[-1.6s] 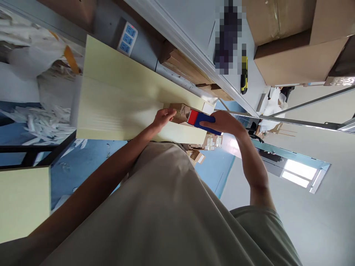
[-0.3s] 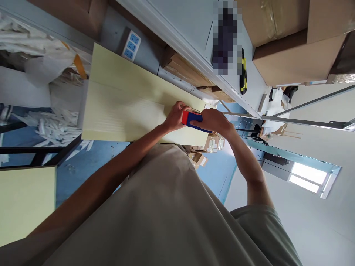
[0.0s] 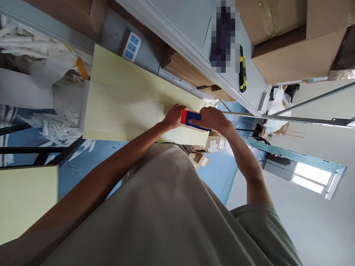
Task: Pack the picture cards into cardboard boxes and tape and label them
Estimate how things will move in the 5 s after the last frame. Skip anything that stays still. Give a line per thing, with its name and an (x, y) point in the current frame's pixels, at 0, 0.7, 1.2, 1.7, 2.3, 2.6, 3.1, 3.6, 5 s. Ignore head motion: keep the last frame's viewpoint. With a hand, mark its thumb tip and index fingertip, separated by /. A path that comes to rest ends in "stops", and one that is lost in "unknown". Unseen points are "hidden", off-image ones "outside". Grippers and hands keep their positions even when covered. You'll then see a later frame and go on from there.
small brown cardboard box: (187, 117) (190, 119) (190, 120) (189, 120) (189, 121) (183, 121) (181, 121) (201, 124) (195, 123)
orange and blue tape dispenser: (194, 120) (205, 124) (202, 123) (205, 125) (218, 130) (212, 131) (208, 129) (219, 125) (255, 90)
left hand: (187, 121)/(190, 116) (180, 123)/(184, 114) (183, 120)/(179, 113) (183, 114)/(179, 115) (182, 116)/(179, 115) (176, 114)/(173, 114) (175, 116)/(171, 115) (197, 115)/(199, 108) (185, 123)/(177, 119)
right hand: (189, 122)/(200, 121) (200, 125)/(208, 124) (198, 127)/(202, 121) (203, 128)/(204, 125) (215, 132)/(218, 133) (211, 133)/(212, 131) (206, 132)/(206, 131) (219, 128)/(219, 127) (201, 129)/(202, 123)

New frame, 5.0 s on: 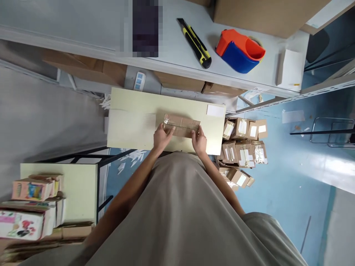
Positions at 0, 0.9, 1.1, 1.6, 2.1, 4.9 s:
small brown cardboard box: (181, 126) (181, 116) (181, 118) (180, 120) (182, 118) (180, 123)
left hand: (173, 127)/(167, 124) (164, 128)/(165, 125) (163, 131)/(166, 126) (176, 125)/(177, 115) (198, 121)/(200, 112) unknown
right hand: (193, 131)/(199, 125) (199, 129)/(199, 123) (197, 133)/(196, 127) (205, 129)/(203, 128) (202, 132)/(203, 124) (211, 106)/(207, 112)

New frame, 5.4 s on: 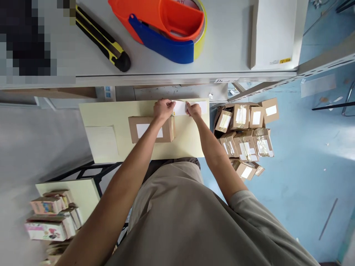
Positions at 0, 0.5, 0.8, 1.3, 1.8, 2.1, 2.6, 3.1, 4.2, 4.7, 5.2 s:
white label with yellow corner mark: (180, 108) (179, 109) (165, 107) (146, 132) (112, 151) (77, 157) (49, 157) (35, 153) (71, 159) (45, 157) (73, 158)
white label backing paper: hidden hidden hidden hidden hidden hidden hidden hidden (69, 157) (74, 134) hidden
left hand: (174, 103)/(173, 105) (170, 103)/(171, 106) (159, 101)/(159, 105) (125, 134)/(131, 139) (93, 165)/(106, 164) (66, 176)/(80, 171) (36, 176)/(56, 172) (24, 172)/(43, 169) (71, 159)/(76, 158) (64, 141)/(66, 141) (46, 125)/(41, 116)
right hand: (187, 102)/(187, 111) (187, 102)/(187, 111) (187, 102)/(187, 110) (165, 113)/(169, 127) (110, 154)/(138, 159) (69, 162)/(106, 165) (40, 160)/(82, 164) (23, 156)/(67, 158) (60, 162)/(71, 163) (35, 165)/(68, 161) (62, 162)/(92, 159)

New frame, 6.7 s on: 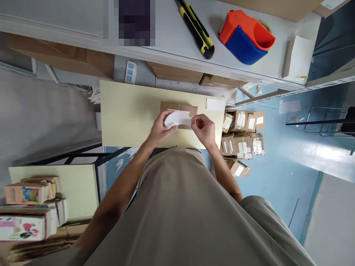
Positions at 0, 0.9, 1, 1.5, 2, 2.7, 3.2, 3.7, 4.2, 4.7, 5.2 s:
left hand: (178, 127)/(174, 113) (166, 120)/(164, 123) (166, 117)/(165, 119) (167, 114)/(167, 116) (168, 114)/(168, 116) (168, 113)/(169, 116) (168, 114)/(169, 116) (168, 113)/(169, 116) (169, 114)/(169, 116) (168, 117)/(164, 111) (167, 120)/(166, 115)
right hand: (191, 121)/(192, 122) (188, 121)/(190, 127) (187, 119)/(189, 124) (189, 117)/(188, 120) (190, 116)/(189, 119) (186, 123)/(186, 123) (180, 123)/(180, 122) (176, 117)/(176, 117) (170, 115)/(172, 114) (167, 108)/(174, 111) (170, 120)/(173, 114)

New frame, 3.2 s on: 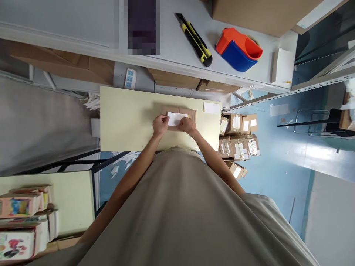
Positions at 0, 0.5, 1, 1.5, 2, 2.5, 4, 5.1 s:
small brown cardboard box: (179, 119) (179, 119) (179, 119) (179, 119) (179, 119) (179, 119) (200, 143) (241, 186)
white label with yellow corner mark: (177, 119) (177, 119) (177, 119) (176, 119) (176, 118) (176, 119) (201, 134) (242, 181)
left hand: (168, 117)/(169, 119) (168, 117)/(169, 119) (169, 118)/(169, 119) (168, 121)/(164, 114) (167, 124)/(166, 119) (168, 124)/(165, 120) (187, 145)/(183, 143) (237, 183)/(230, 186)
right hand: (180, 126)/(180, 125) (176, 121)/(176, 120) (170, 119)/(172, 117) (168, 112)/(173, 115) (170, 124)/(173, 117) (171, 118)/(173, 117) (215, 146)/(212, 144) (252, 187)/(247, 192)

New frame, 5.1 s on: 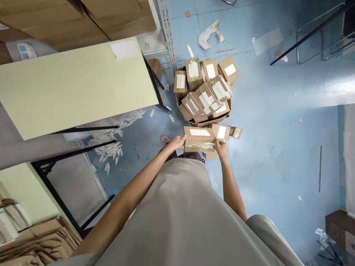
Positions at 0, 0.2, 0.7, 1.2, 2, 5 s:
small brown cardboard box: (200, 138) (217, 139) (224, 126) (224, 126) (224, 126) hidden
white label with yellow corner mark: (200, 132) (217, 135) (224, 125) hidden hidden hidden
left hand: (191, 135)/(186, 143) (212, 142)/(206, 147) (219, 155)/(217, 151) (175, 144)/(175, 144) (167, 147)/(168, 147) (153, 142)/(155, 142)
right hand: (215, 136)/(214, 144) (233, 137)/(230, 144) unknown

